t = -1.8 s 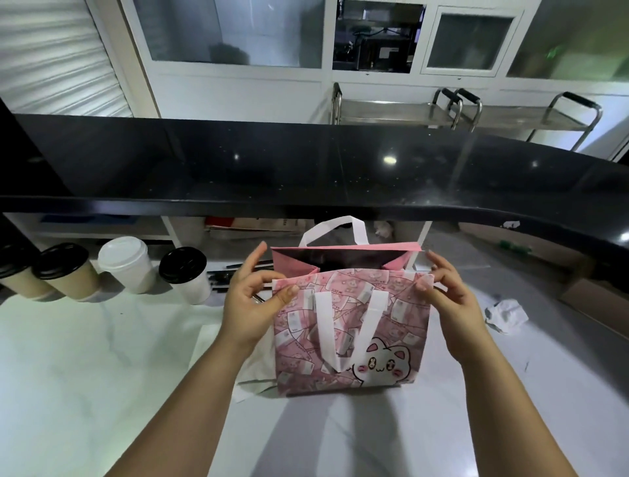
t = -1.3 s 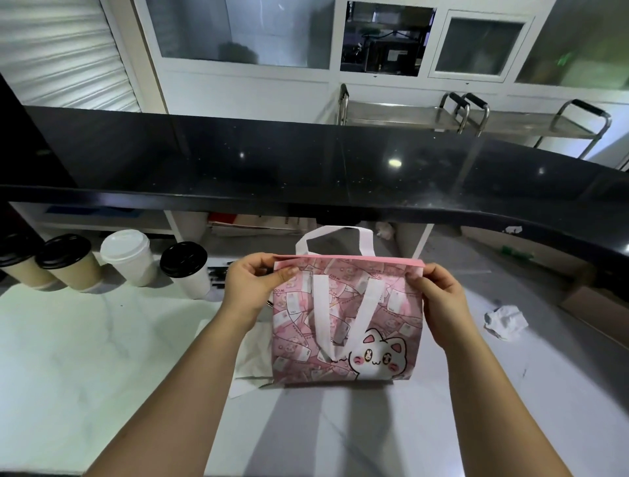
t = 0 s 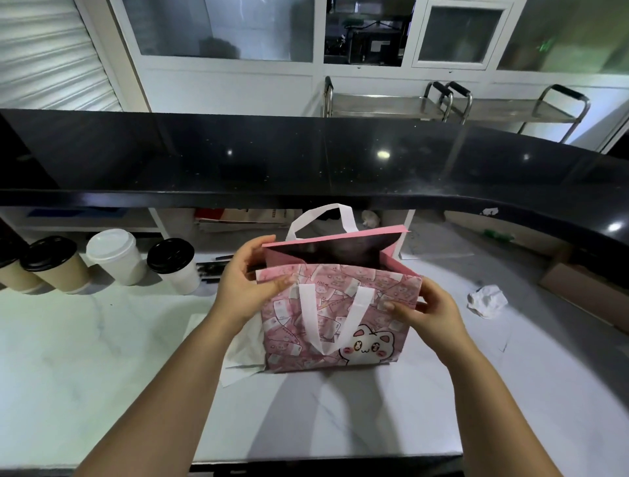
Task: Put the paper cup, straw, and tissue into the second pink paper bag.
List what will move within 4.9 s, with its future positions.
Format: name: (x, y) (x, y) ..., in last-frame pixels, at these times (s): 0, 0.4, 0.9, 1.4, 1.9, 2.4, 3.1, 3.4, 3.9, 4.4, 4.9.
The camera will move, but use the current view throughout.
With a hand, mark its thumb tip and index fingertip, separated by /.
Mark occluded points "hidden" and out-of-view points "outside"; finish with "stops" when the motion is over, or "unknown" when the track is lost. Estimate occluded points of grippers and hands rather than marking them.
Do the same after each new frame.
white tissue: (245, 349) (245, 349) (245, 349) (238, 337) (234, 342) (222, 317) (266, 209) (343, 258) (333, 279) stops
left hand: (296, 281)/(275, 237) (271, 235)/(267, 205) (150, 300)/(146, 270) (165, 362)/(174, 336) (171, 346)/(180, 324) (160, 322)/(167, 300) (220, 222)/(229, 202) (286, 262)/(289, 243) (300, 295)/(303, 229) (269, 276)/(266, 257) (287, 334)/(281, 317)
right hand: (386, 303)/(394, 279) (327, 231)/(325, 213) (182, 286)/(166, 268) (216, 356)/(232, 335) (226, 341)/(233, 342) (219, 314)/(215, 319) (270, 196)/(264, 201) (348, 244)/(341, 250) (341, 231)/(336, 233) (435, 274)/(424, 267) (398, 338)/(397, 317)

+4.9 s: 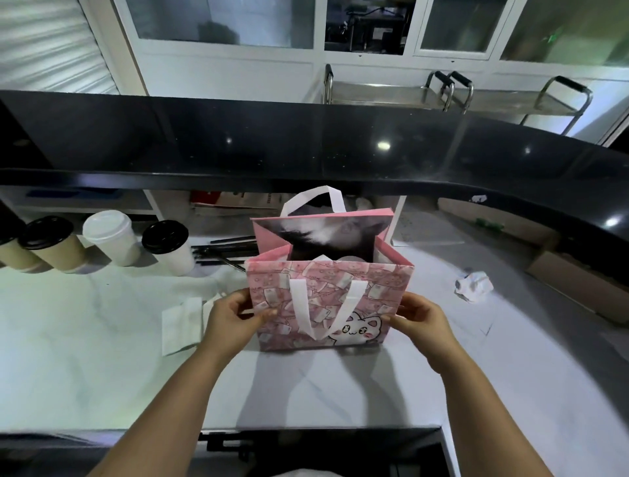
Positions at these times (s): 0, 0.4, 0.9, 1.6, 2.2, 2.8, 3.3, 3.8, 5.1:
pink cat-print bag: (327, 290) (324, 287) (329, 272) (321, 279) (319, 277) (318, 277) (319, 289) (318, 294) (315, 289)
left hand: (276, 312)/(270, 295) (270, 333)/(263, 314) (264, 267)/(259, 253) (269, 239)/(267, 231) (270, 226)/(262, 219) (268, 226)/(267, 219) (308, 228)/(321, 225) (298, 237)/(300, 239) (257, 299)/(254, 292)
right hand: (382, 318)/(382, 298) (370, 336)/(376, 321) (390, 275)/(393, 265) (381, 243)/(376, 245) (373, 226)/(380, 229) (370, 239)/(370, 226) (331, 232)/(325, 229) (359, 250)/(352, 251) (357, 305)/(363, 295)

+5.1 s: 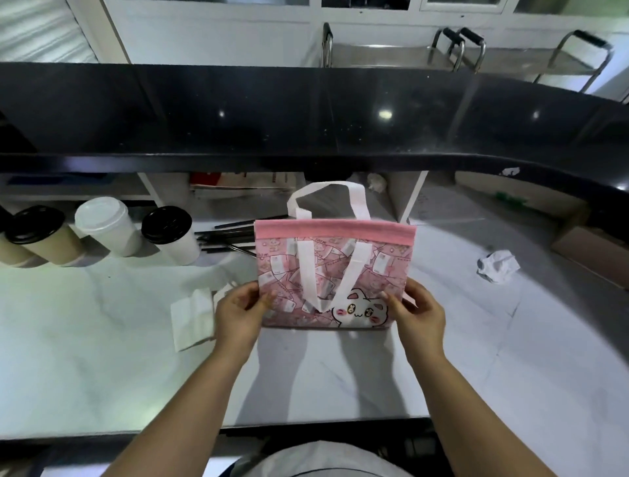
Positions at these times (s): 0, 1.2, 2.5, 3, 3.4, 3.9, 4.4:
pink cat-print bag: (332, 275) (333, 257) outside hidden hidden hidden hidden
left hand: (273, 290)/(269, 283) (267, 292)/(261, 285) (606, 204)/(607, 196) unknown
right hand: (382, 293)/(388, 282) (390, 289)/(393, 286) outside unknown

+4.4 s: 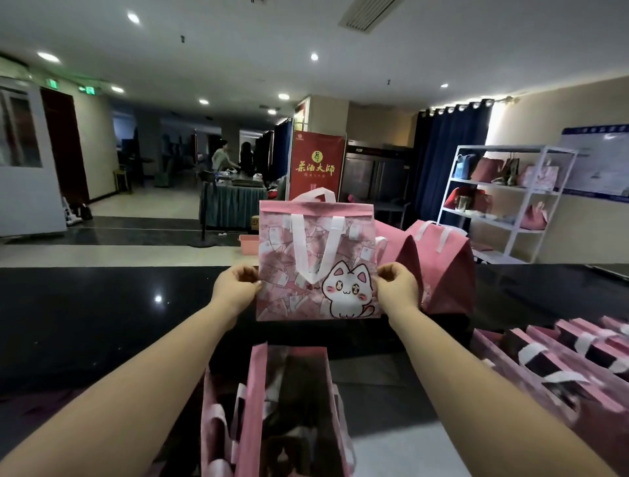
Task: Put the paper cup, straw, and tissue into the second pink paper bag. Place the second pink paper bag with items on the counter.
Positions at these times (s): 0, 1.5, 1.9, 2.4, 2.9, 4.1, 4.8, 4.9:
pink cat-print bag: (317, 262) (310, 279) (313, 274) (318, 270) (319, 268) (319, 268) hidden hidden
pink cat-print bag: (222, 428) (222, 428) (222, 428) (222, 428) (222, 428) outside outside outside
left hand: (259, 284)/(260, 278) (327, 295)/(324, 291) (315, 307)/(320, 302) (323, 295)/(320, 287) (264, 328)/(258, 313) outside outside outside
right hand: (373, 277)/(373, 277) (365, 292)/(369, 292) (366, 298)/(369, 300) (360, 292)/(363, 291) (297, 311)/(290, 299) (186, 397)/(178, 399) (172, 405)/(158, 415) (144, 408)/(131, 418)

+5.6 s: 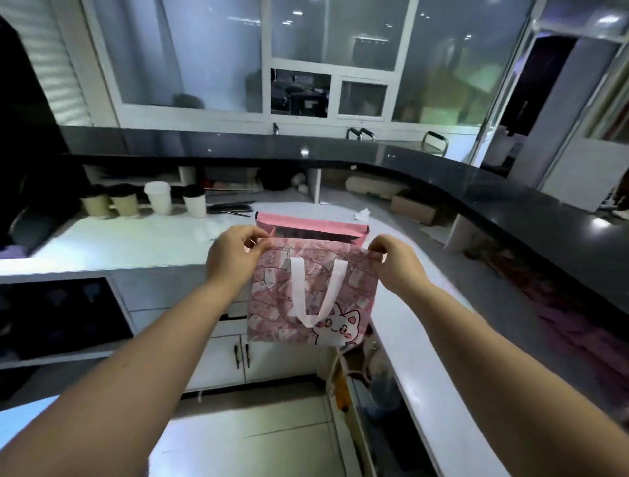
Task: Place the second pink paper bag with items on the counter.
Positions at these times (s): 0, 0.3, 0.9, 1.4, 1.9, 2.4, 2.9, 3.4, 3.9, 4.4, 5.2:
pink cat-print bag: (313, 285) (254, 283) (272, 208) (278, 208) (280, 209) (280, 209) (280, 209) (280, 209) (286, 216) (284, 227) (284, 233)
white paper cup with black lid: (196, 201) (196, 201) (196, 201) (196, 201) (196, 201) (196, 201) (195, 200) (213, 157) (265, 145) (271, 180) (264, 205)
left hand: (268, 242)/(263, 239) (214, 241)/(209, 237) (238, 171)/(236, 169) (252, 176)/(250, 172) (217, 160)/(215, 154) (160, 182)/(155, 175) (170, 199)/(167, 190) (198, 158)/(196, 149) (248, 163)/(249, 160) (253, 182)/(257, 167) (258, 193)/(260, 165)
right hand: (370, 257)/(363, 252) (299, 248)/(297, 246) (311, 178)/(305, 176) (301, 179)/(303, 171) (245, 164)/(241, 155) (186, 180)/(184, 169) (186, 202)/(191, 187) (207, 156)/(209, 137) (258, 143)/(258, 121) (268, 181)/(264, 163) (261, 205)/(264, 188)

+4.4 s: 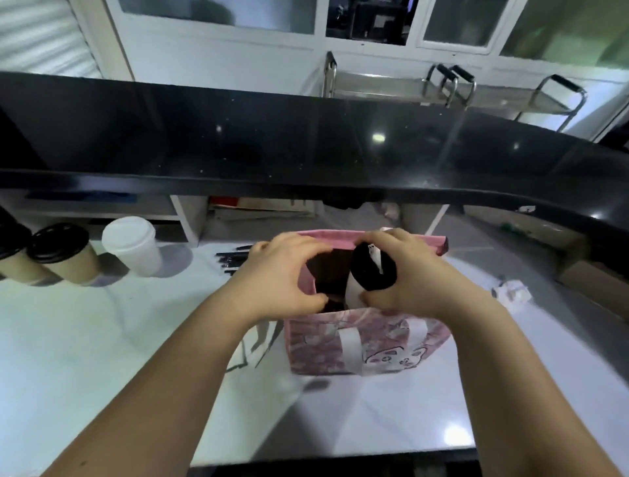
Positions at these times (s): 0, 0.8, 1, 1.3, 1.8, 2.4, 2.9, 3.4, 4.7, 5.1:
pink cat-print bag: (364, 323) (358, 316) (359, 317) (356, 318) (357, 317) (388, 302) (388, 302) (388, 302) (356, 317) (350, 319)
white paper cup with black lid: (368, 277) (334, 292) (337, 302) hidden hidden hidden hidden hidden hidden hidden
white paper cup with white lid: (134, 246) (134, 246) (134, 246) (134, 246) (134, 246) (134, 246) (128, 246) (131, 245) (398, 275) (383, 275)
left hand: (327, 302)/(335, 242) (342, 342)/(347, 244) (343, 341)/(342, 242) (350, 338)/(338, 242) (336, 274)/(323, 210) (96, 258)/(95, 223) (16, 270)/(15, 236) (45, 239)/(47, 207) (364, 296)/(369, 241) (385, 342)/(370, 234)
right hand: (365, 297)/(356, 240) (332, 311)/(338, 258) (332, 322)/(328, 270) (320, 321)/(320, 274) (340, 275)/(327, 244) (159, 252)/(160, 226) (97, 260)/(100, 213) (106, 252)/(94, 215) (400, 296)/(385, 247) (391, 288)/(375, 238)

